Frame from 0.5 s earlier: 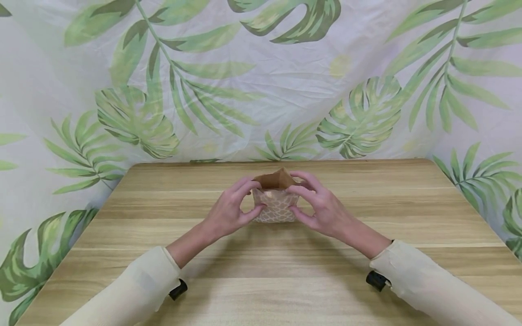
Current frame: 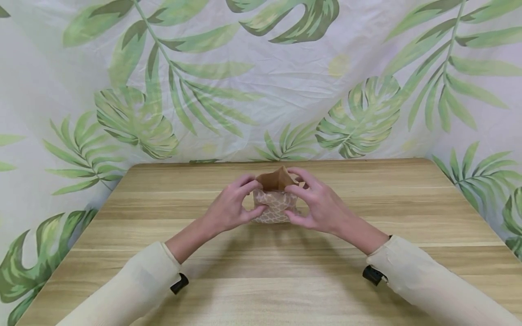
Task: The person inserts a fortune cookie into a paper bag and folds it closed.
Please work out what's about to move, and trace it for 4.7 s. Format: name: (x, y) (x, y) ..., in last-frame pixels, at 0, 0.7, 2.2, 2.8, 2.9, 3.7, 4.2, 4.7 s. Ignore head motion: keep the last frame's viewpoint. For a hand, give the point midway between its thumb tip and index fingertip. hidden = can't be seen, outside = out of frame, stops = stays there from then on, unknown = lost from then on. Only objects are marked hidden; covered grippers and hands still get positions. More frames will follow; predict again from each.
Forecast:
brown and white patterned paper bag: (275, 199) (276, 201) (278, 205) (279, 209) (279, 211) (282, 219) stops
left hand: (255, 198) (262, 187) (266, 186) (265, 185) (265, 185) (259, 185) (259, 187) (257, 193)
right hand: (276, 201) (273, 190) (276, 186) (278, 184) (279, 184) (286, 184) (287, 185) (289, 188)

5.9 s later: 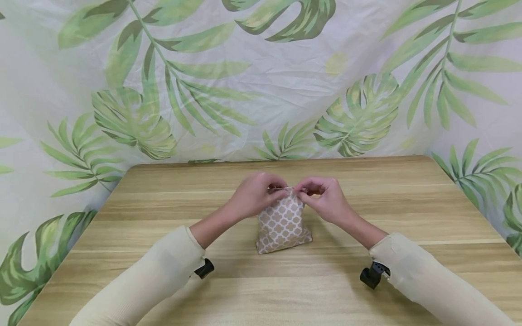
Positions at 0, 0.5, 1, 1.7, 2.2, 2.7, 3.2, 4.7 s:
left hand: (278, 192) (278, 194) (284, 191) (280, 195) (265, 196) (261, 198) (258, 200) unknown
right hand: (286, 191) (286, 191) (288, 192) (293, 194) (300, 194) (298, 197) (295, 199) unknown

